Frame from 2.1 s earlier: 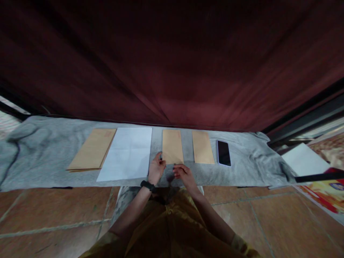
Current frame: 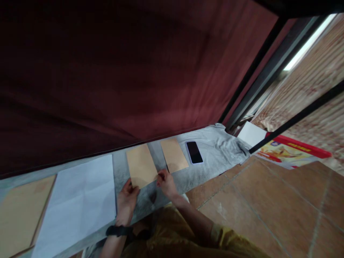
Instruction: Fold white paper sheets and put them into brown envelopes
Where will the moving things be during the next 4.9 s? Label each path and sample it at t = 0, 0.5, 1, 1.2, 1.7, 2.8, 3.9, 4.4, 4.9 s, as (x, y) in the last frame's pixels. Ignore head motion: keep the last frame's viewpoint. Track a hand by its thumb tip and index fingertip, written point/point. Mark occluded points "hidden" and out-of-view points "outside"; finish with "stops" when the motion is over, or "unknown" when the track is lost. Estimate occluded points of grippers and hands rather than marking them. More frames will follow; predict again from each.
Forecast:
brown envelope: (141, 165) (172, 151) (173, 153) (173, 153) (174, 153) (170, 157) stops
white paper sheet: (81, 201) (81, 201) (81, 201) (81, 201) (81, 201) (81, 200) (85, 205) (129, 191) (132, 184)
left hand: (139, 186)/(136, 178) (166, 169)/(163, 160) (169, 170)/(168, 163) (170, 171)/(170, 165) (170, 172)/(172, 165) (115, 221)/(102, 209) (103, 233)/(114, 212) (115, 228)/(111, 213) (100, 197)/(101, 197)
right hand: (158, 176)/(158, 176) (185, 164)/(184, 163) unknown

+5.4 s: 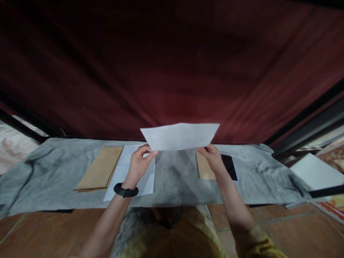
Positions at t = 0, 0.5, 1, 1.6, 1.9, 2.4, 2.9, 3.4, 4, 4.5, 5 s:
white paper sheet: (180, 136) (177, 180) (176, 170) (175, 166) stops
left hand: (157, 152)/(154, 153) (155, 192)/(164, 187) (159, 185)/(158, 172) (160, 176)/(154, 165) (160, 176)/(156, 164) (170, 176)/(172, 167) (177, 177)/(176, 168) (176, 168)/(176, 160) (169, 169)/(165, 160) stops
right hand: (198, 149)/(197, 143) (194, 188)/(189, 184) (194, 183)/(193, 173) (191, 174)/(196, 164) (192, 174)/(193, 166) (192, 176)/(191, 171) (180, 168)/(177, 162) (177, 165)/(176, 159) (181, 166)/(183, 158) (172, 173)/(171, 165) (179, 174)/(180, 165)

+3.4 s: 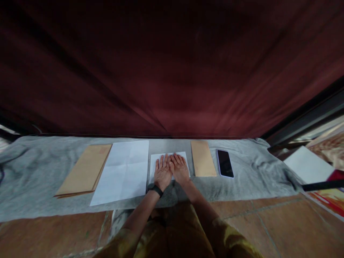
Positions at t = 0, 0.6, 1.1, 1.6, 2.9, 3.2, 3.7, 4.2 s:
white paper sheet: (170, 164) (169, 165) (169, 165) (169, 166) (170, 166) (170, 165) (169, 165) (174, 158)
left hand: (170, 167)/(171, 158) (164, 167)/(159, 158) (161, 168)/(158, 161) (162, 169)/(159, 160) (163, 179)/(159, 168) (156, 175)/(155, 168) (159, 170)/(152, 160) (157, 165)/(152, 160)
right hand: (172, 163)/(171, 156) (176, 164)/(178, 156) (166, 172)/(166, 163) (174, 172)/(175, 163) (178, 174)/(181, 164) (174, 179)/(174, 168) (168, 183)/(170, 169) unknown

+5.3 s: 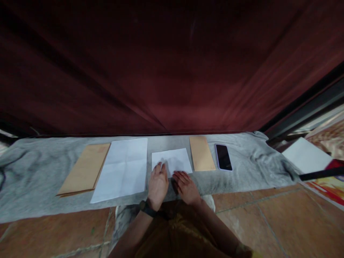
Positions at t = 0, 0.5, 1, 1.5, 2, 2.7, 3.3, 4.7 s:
left hand: (165, 172)/(167, 164) (173, 168)/(174, 162) (171, 160)/(173, 154) (170, 179)/(174, 172) (170, 188)/(174, 179) (167, 173)/(168, 163) (166, 165)/(162, 155) (170, 166)/(169, 156)
right hand: (177, 185)/(171, 177) (175, 185)/(171, 177) (175, 186)/(170, 178) (178, 184)/(172, 179) (172, 176)/(168, 170) (171, 165)/(168, 158) (175, 161)/(175, 153) (178, 164)/(178, 155)

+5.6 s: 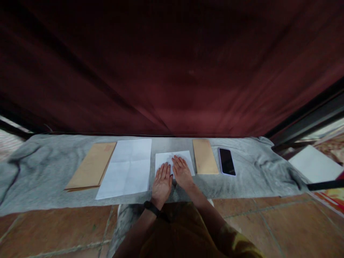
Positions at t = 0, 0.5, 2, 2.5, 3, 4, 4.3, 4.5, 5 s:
left hand: (171, 177)/(169, 166) (170, 178)/(166, 167) (177, 168)/(178, 160) (177, 163)/(177, 155) (176, 173)/(177, 162) (173, 157)/(171, 148) (180, 173)/(182, 164) (179, 179)/(179, 168) (178, 182)/(177, 169)
right hand: (175, 168)/(173, 160) (179, 166)/(178, 158) (179, 185)/(176, 175) (179, 185)/(175, 178) (179, 186)/(175, 179) (179, 186)/(175, 179) (180, 186)/(176, 180) (181, 186)/(176, 181) (178, 168)/(175, 162)

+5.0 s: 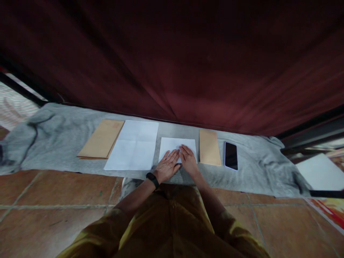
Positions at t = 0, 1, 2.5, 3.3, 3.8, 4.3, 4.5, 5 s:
left hand: (180, 166)/(180, 155) (173, 161)/(172, 150) (163, 163)/(173, 157) (176, 162)/(177, 155) (179, 166)/(181, 159) (178, 164)/(179, 156) (179, 158)/(180, 151) (179, 149)/(180, 142)
right hand: (181, 154)/(179, 148) (182, 155)/(182, 146) (182, 155)/(184, 147) (178, 154)/(176, 147) (181, 145)/(178, 139) (184, 155)/(183, 147) stops

